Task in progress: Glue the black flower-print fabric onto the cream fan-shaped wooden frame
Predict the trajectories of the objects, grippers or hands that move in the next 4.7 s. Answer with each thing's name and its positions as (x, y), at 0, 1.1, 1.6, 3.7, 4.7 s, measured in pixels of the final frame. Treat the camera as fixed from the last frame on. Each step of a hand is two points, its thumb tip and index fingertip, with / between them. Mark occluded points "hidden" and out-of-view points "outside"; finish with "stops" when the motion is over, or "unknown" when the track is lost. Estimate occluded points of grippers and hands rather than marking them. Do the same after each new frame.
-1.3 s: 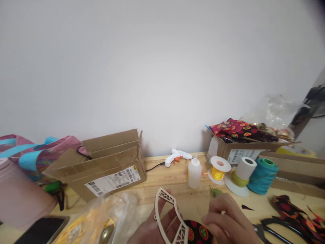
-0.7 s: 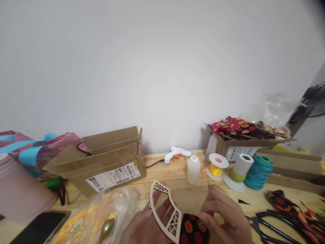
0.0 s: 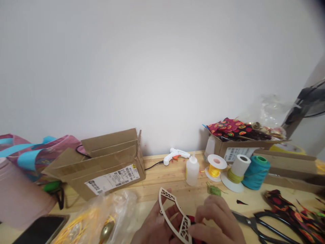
cream fan-shaped wooden frame: (174, 217) (179, 196) (178, 194) (187, 234) (187, 230)
black flower-print fabric piece: (192, 227) (192, 227) (192, 227) (186, 223) (187, 224)
left hand: (166, 214)/(172, 194) (168, 205)/(162, 233) (168, 204)/(162, 229) outside/(167, 216) outside/(169, 215)
right hand: outside/(191, 234) (200, 200)/(197, 187) (198, 203)/(197, 181) outside/(207, 224) outside/(206, 218)

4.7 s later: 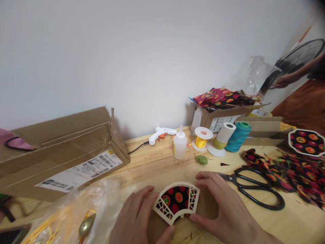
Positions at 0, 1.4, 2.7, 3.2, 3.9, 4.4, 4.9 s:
left hand: (165, 223)/(158, 193) (163, 229)/(159, 194) (162, 230)/(160, 195) (163, 230)/(160, 195) (163, 229)/(160, 195) (164, 228)/(160, 196) (164, 225)/(159, 196)

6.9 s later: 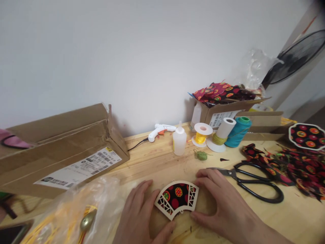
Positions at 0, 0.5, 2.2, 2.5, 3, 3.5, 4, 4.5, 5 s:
cream fan-shaped wooden frame: (177, 198) (177, 199) (177, 197) (176, 200) (174, 200) (157, 187) (169, 187) (155, 175) (155, 179)
black flower-print fabric piece: (177, 197) (177, 197) (177, 195) (176, 199) (174, 201) (159, 191) (169, 185) (155, 174) (155, 178)
left hand: (165, 219)/(159, 191) (166, 216)/(160, 193) (163, 216)/(157, 195) (167, 223)/(158, 197) (159, 210)/(159, 208) (145, 196)/(144, 190) (146, 174)/(159, 172) (135, 174)/(136, 162) (132, 175)/(138, 165)
right hand: (196, 211)/(194, 187) (196, 209)/(193, 188) (193, 215)/(192, 185) (195, 210)/(191, 188) (196, 207)/(193, 182) (172, 182)/(168, 182) (179, 167)/(172, 170) (172, 186)/(164, 163) (172, 185)/(165, 172)

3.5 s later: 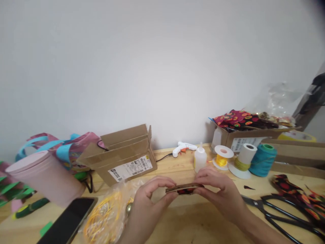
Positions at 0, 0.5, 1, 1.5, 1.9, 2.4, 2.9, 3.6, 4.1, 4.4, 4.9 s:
cream fan-shaped wooden frame: (184, 188) (192, 192) (180, 182) (180, 185) (183, 184) (184, 182) (185, 182) (185, 181) stops
black flower-print fabric piece: (185, 191) (192, 191) (181, 181) (180, 184) (183, 183) (184, 181) (185, 182) (185, 181) (186, 179) stops
left hand: (175, 192)/(175, 188) (176, 177)/(185, 178) (165, 179)/(165, 169) (162, 179)/(167, 172) (168, 182)/(169, 173) (170, 181)/(170, 173) (168, 182)/(172, 175) (174, 182)/(172, 174) (175, 182)/(169, 171) (173, 180)/(168, 170) (173, 180)/(167, 170)
right hand: (195, 187)/(192, 187) (201, 178)/(195, 180) (195, 192)/(188, 172) (195, 191)/(189, 181) (200, 184)/(190, 173) (203, 174)/(198, 189) (198, 183)/(191, 185) (195, 185)/(192, 185) (201, 179)/(197, 192) (204, 176)/(200, 195) (204, 172)/(195, 188)

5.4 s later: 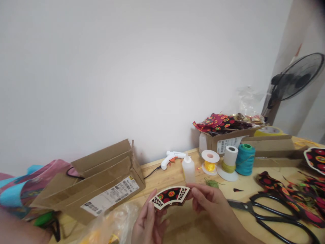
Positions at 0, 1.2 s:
left hand: (158, 202)/(153, 190) (166, 205)/(157, 192)

